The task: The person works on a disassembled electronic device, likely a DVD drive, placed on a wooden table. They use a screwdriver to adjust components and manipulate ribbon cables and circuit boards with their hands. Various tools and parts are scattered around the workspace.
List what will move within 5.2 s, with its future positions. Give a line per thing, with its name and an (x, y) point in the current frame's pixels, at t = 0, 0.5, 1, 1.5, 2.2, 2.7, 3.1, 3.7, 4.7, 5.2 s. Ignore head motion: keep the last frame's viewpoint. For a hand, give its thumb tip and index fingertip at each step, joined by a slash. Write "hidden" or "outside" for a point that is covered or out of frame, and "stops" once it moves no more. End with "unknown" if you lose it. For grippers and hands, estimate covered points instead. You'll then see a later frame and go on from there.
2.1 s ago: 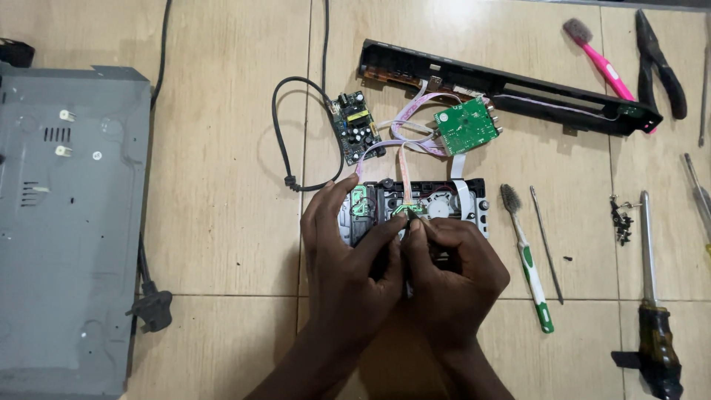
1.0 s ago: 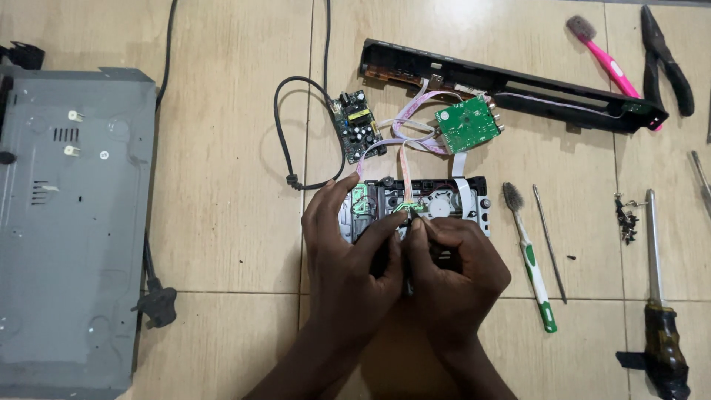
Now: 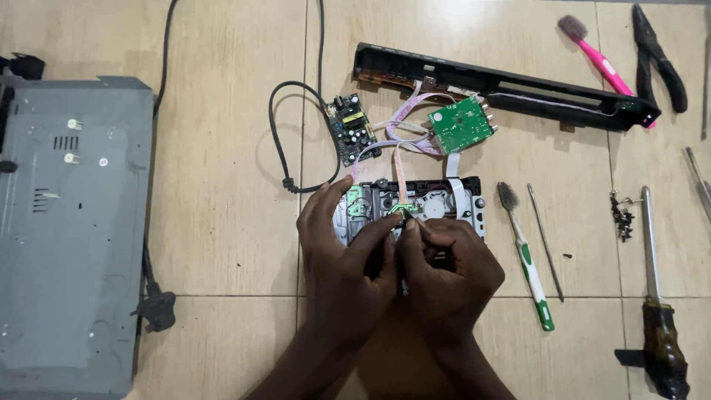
right hand: (412, 221)/(419, 235) (418, 221)/(427, 227) (417, 221)/(424, 233) (420, 223)/(425, 231) (408, 227)/(416, 233) (417, 225)/(424, 245) (416, 222)/(420, 236) (427, 225)/(431, 240) (413, 224)/(419, 236) (422, 222)/(428, 236)

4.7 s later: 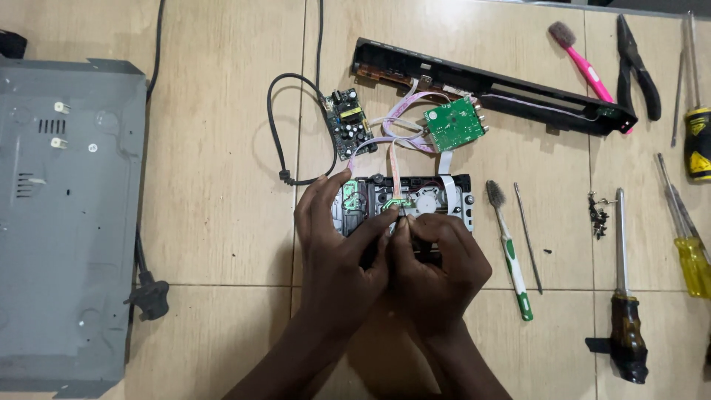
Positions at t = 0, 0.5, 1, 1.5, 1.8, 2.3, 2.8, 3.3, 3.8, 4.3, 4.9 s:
left hand: (389, 228)/(396, 210) (383, 228)/(394, 212) (380, 228)/(394, 210) (381, 228)/(396, 210) (382, 229)/(395, 211) (378, 229)/(395, 211) (378, 229)/(394, 213) (381, 238)/(398, 220) (388, 246)/(395, 218) stops
right hand: (406, 219)/(412, 231) (414, 218)/(420, 232) (415, 217)/(417, 234) (416, 225)/(419, 236) (412, 218)/(417, 231) (411, 218)/(416, 229) (411, 218)/(412, 229) (426, 214)/(421, 212) (429, 209)/(415, 203) stops

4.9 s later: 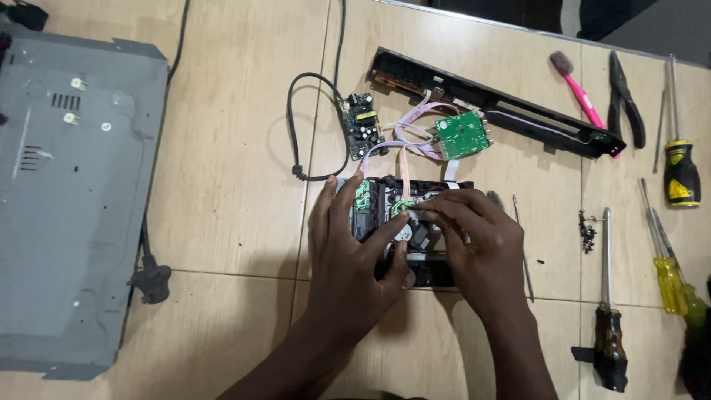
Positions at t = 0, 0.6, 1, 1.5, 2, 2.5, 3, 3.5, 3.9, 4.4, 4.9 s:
small metal razor blade: (417, 210) (421, 209) (423, 206) (417, 208) (416, 211) (417, 210) (422, 207) (411, 216) (410, 215) (420, 223) (433, 212)
left hand: (398, 243)/(406, 217) (400, 241)/(407, 217) (398, 242)/(407, 218) (398, 242)/(407, 218) (400, 242)/(407, 217) (399, 242)/(407, 218) (398, 243)/(407, 218) (394, 238)/(398, 217) (391, 238)/(398, 215) (392, 240)/(402, 215) (418, 240)/(424, 220)
right hand: (436, 210)/(423, 203) (438, 212)/(426, 203) (437, 206)/(431, 204) (433, 202)/(423, 204) (429, 205)/(424, 205) (428, 203)/(424, 204) (437, 205)/(432, 203) (424, 218)/(419, 225) (423, 218)/(418, 229) (434, 228)/(434, 232) (442, 215)/(446, 209)

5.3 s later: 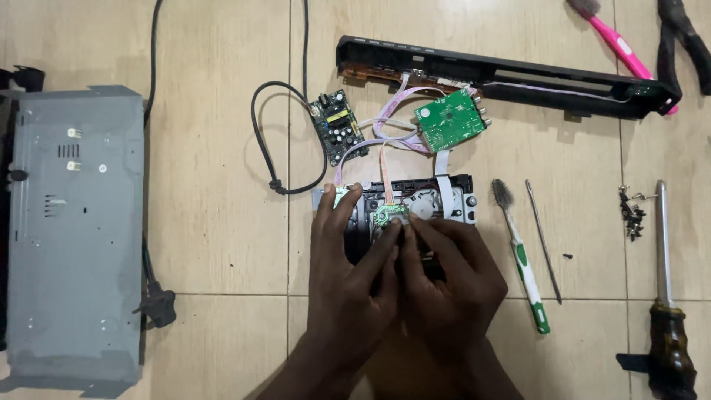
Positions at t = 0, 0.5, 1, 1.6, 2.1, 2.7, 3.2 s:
right hand: (412, 225)/(413, 214) (404, 231)/(407, 221) (416, 223)/(415, 216) (422, 218)/(415, 212) (424, 222)/(416, 212) stops

